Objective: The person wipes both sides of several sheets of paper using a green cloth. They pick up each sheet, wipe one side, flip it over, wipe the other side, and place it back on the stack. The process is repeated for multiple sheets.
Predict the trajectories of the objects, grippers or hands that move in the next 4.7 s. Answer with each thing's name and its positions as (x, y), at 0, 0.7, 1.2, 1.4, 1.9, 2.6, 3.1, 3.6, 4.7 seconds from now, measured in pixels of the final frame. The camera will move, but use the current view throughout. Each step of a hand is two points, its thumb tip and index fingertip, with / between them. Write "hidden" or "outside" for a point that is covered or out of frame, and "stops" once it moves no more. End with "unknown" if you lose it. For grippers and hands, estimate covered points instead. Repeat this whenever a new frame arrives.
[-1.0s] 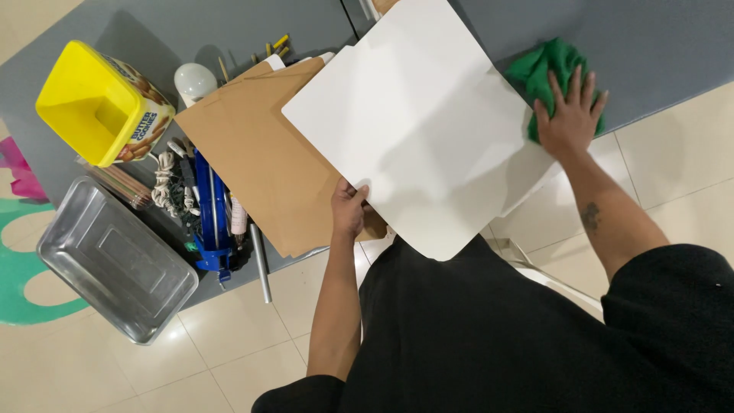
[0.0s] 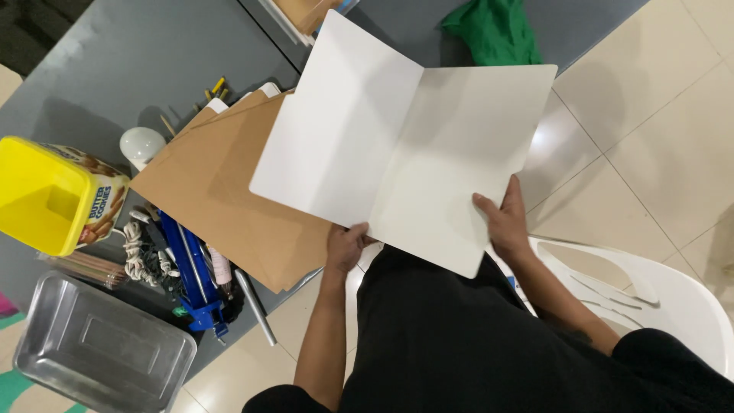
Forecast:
tan file folder with white inside: (398, 155) (414, 146) (327, 45) (302, 2) outside (283, 19) stops
brown file folder with white tab: (247, 201) (247, 201) (247, 201) (247, 201) (247, 201) (247, 201) (235, 219) (227, 232) (247, 239)
left hand: (365, 224)/(366, 214) (385, 224)/(371, 198) (340, 126)/(314, 106) (359, 104)/(299, 80) (310, 57)/(287, 23) (253, 195)/(198, 200) (256, 263)/(235, 273) (224, 269)/(217, 268) (261, 268)/(244, 280)
right hand: (474, 195)/(489, 170) (467, 171)/(464, 128) (419, 68)/(415, 43) (404, 25)/(407, 18) outside (317, 152)/(318, 140) (306, 187)/(311, 160) (310, 207)/(313, 182) (306, 196)/(314, 179)

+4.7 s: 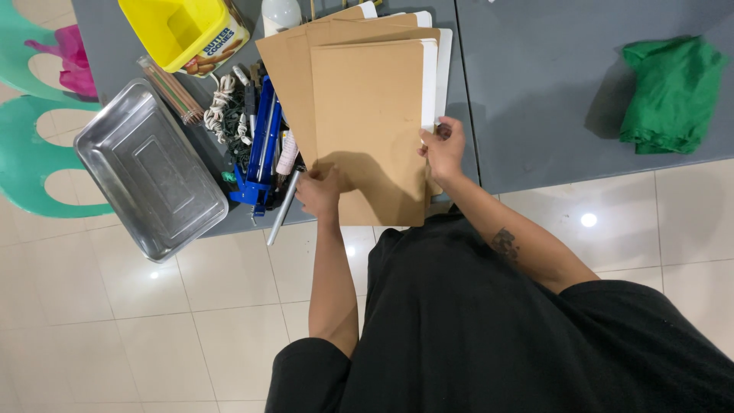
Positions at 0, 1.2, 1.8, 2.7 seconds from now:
brown file folder with white tab: (370, 133) (502, 126) (530, 125) (557, 129)
left hand: (338, 169)/(315, 171) (415, 140)/(418, 123) (455, 161)/(448, 144) (467, 146)/(472, 140)
right hand: (421, 131)/(437, 120) (550, 143)/(542, 146) (638, 84)/(680, 46) (639, 59)/(665, 37)

